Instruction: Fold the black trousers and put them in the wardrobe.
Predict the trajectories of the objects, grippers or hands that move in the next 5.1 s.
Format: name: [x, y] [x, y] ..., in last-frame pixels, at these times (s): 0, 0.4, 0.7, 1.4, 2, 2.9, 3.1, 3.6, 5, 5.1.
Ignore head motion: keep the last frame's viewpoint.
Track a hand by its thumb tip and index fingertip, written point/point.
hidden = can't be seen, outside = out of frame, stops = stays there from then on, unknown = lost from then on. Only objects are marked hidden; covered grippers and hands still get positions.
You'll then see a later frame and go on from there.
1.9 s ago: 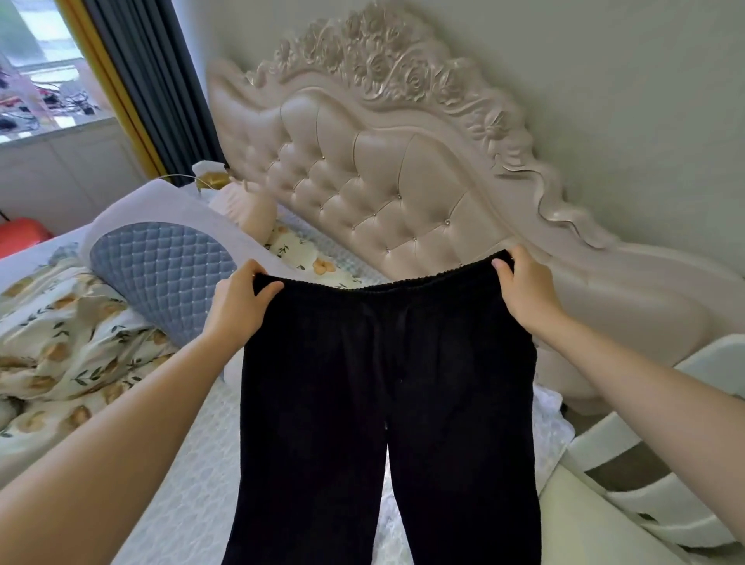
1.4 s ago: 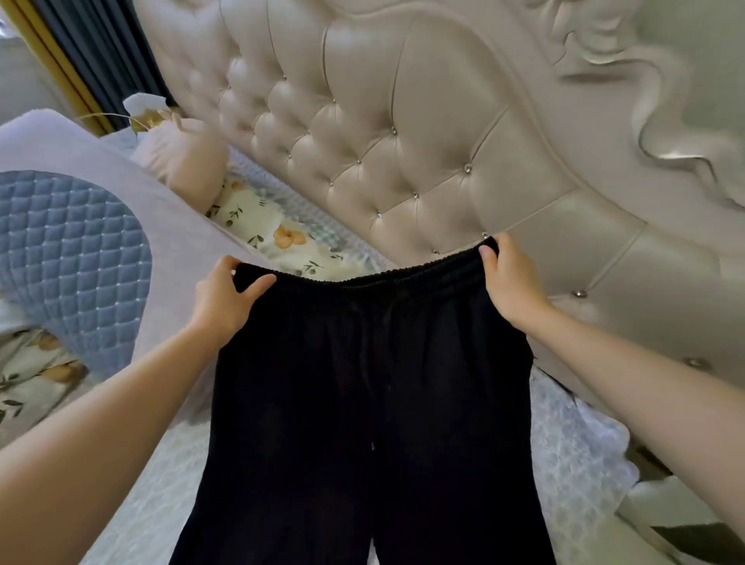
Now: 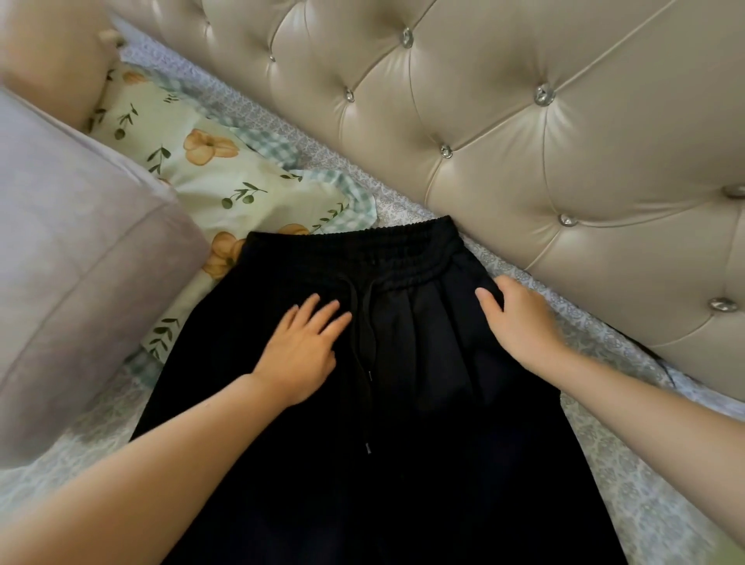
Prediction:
black drawstring trousers: [378, 443] [339, 497] [285, 551] [262, 544] [234, 563] outside outside outside outside outside
left hand: [329, 359]/[345, 311] [342, 381]/[365, 347] [345, 427]/[328, 403] [177, 468]/[154, 477] [148, 464]/[140, 494] outside outside outside outside outside
right hand: [481, 287]/[495, 305] [377, 285]/[377, 291] [278, 314]/[288, 314] [261, 303]/[226, 279] [241, 305]/[222, 275] outside outside outside outside outside

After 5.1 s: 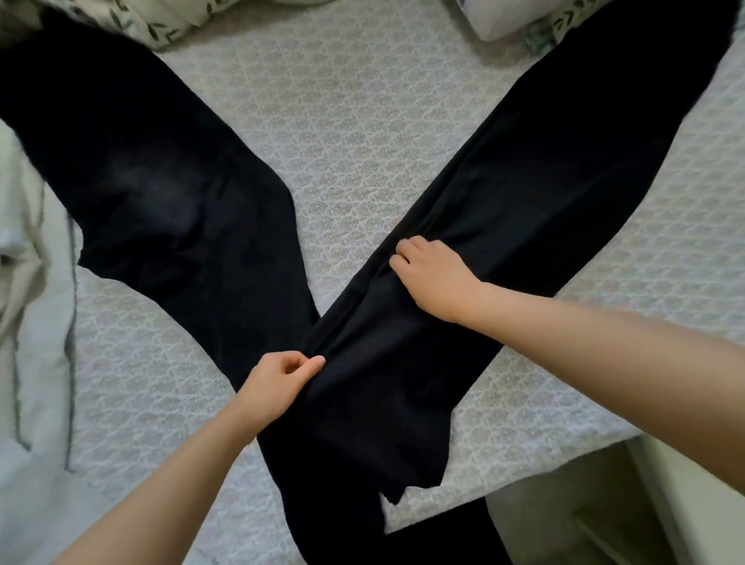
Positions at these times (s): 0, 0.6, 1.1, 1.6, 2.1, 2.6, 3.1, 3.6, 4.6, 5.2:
black drawstring trousers: [536, 204] [524, 227] [506, 251] [494, 271] [495, 267] [523, 297] [529, 292] [523, 281] [528, 269] [530, 254]
left hand: [326, 355]/[318, 383] [326, 381]/[319, 383] [301, 402]/[294, 400] [280, 402]/[258, 408] [317, 390]/[317, 395] [347, 451]/[328, 466] [373, 416]/[346, 420] [429, 317]/[410, 314] [414, 270]/[412, 264] [454, 223]/[455, 226]
right hand: [417, 278]/[404, 264] [442, 398]/[451, 400] [448, 421]/[446, 419] [406, 473]/[416, 459] [414, 442]/[420, 437] [471, 526]/outside [492, 485]/[490, 485] [547, 368]/[546, 373] [570, 364]/[569, 357] [601, 309]/[597, 303]

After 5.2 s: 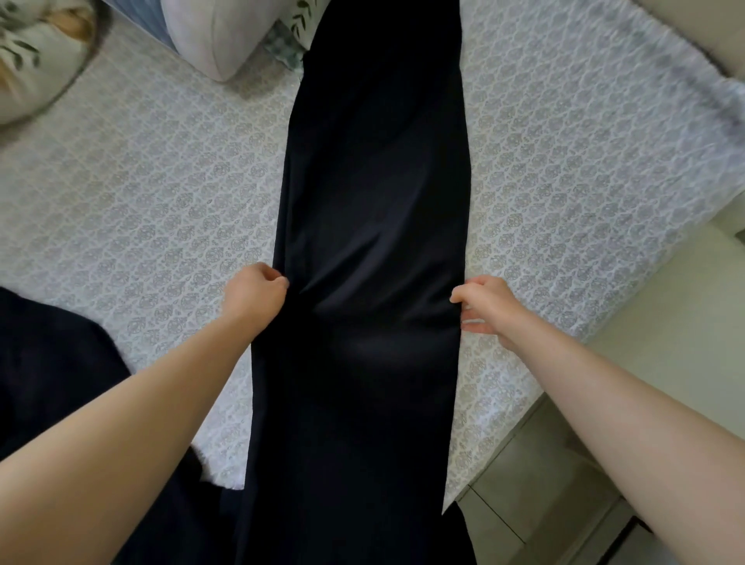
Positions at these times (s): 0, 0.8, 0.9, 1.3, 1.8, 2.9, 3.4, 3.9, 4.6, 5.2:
black drawstring trousers: [367, 274] [370, 237] [368, 235] [367, 225] [370, 200] [364, 183] [424, 178] [425, 169] [425, 201] [414, 255]
left hand: [278, 280]/[283, 280] [293, 201]/[285, 211] [296, 185]/[287, 208] [312, 155]/[306, 165] [306, 103]/[306, 105] [349, 25]/[311, 46] outside [406, 62]/[390, 68] [370, 213]/[359, 220] [333, 357]/[330, 359]
right hand: [454, 296]/[452, 291] [449, 210]/[454, 209] [454, 207]/[461, 207] [456, 158]/[465, 165] [469, 119]/[466, 118] [445, 8]/[455, 34] outside [511, 93]/[496, 125] [502, 192]/[493, 199] [473, 259]/[473, 264]

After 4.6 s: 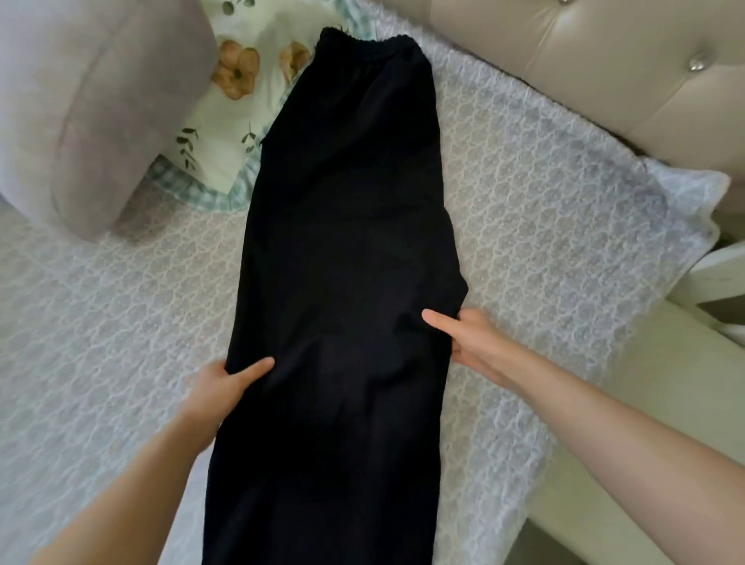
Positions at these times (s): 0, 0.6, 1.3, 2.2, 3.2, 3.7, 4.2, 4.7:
black drawstring trousers: [343, 326] [333, 401] [319, 471] [302, 535] [337, 383] [329, 395] [330, 393] [327, 387]
left hand: [276, 360]/[268, 365] [242, 558]/[245, 550] outside outside outside outside/[173, 553] [208, 494]/[277, 507] [200, 500]/[265, 472]
right hand: [422, 316]/[418, 314] [388, 423]/[402, 403] outside outside outside outside/[446, 557] [438, 526]/[382, 507] [444, 518]/[378, 501]

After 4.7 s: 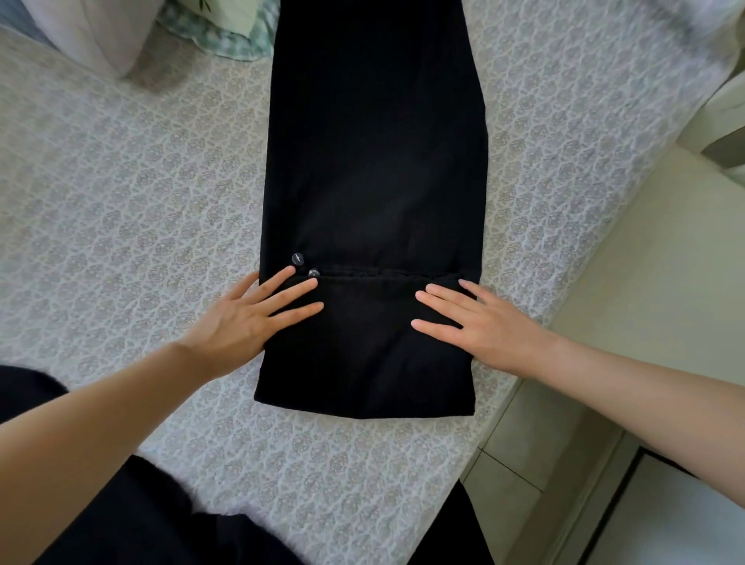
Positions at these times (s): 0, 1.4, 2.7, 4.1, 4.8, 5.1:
black drawstring trousers: [372, 204] [372, 212] [387, 187] [361, 190] stops
left hand: [257, 328]/[316, 295] [284, 369]/[291, 376] [448, 292]/[444, 280] [428, 234]/[408, 226] [245, 293]/[308, 271] [270, 304]/[319, 264]
right hand: [480, 323]/[420, 315] [476, 341]/[472, 347] [494, 216]/[489, 226] [437, 207]/[439, 221] [471, 252]/[424, 252] [456, 248]/[411, 257]

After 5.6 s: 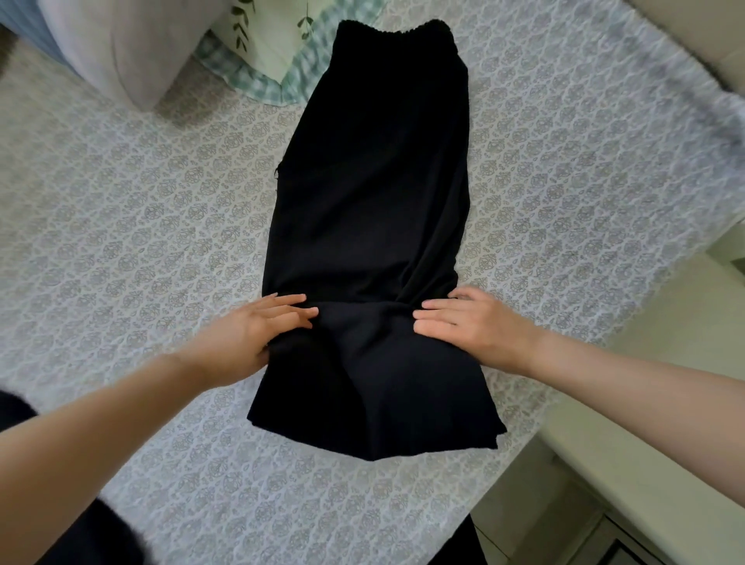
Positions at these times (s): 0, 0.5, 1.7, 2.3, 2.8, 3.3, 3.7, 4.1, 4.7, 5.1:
black drawstring trousers: [370, 256] [378, 291] [374, 297] [373, 291] [375, 241] [374, 207] [370, 216] [373, 220] [388, 325] [395, 450]
left hand: [291, 343]/[316, 319] [298, 344]/[310, 348] [269, 337]/[265, 304] [275, 313]/[331, 288] [299, 254]/[301, 258] [307, 213]/[286, 214] [287, 232]/[280, 256] [298, 233]/[289, 241] [313, 342]/[275, 305] [299, 448]/[277, 392]
right hand: [438, 328]/[417, 324] [466, 321]/[456, 323] [487, 305]/[412, 312] [471, 292]/[411, 291] [466, 218]/[450, 237] [447, 180]/[469, 172] [461, 190]/[479, 195] [464, 199]/[479, 182] [490, 312]/[495, 274] [528, 448]/[535, 402]

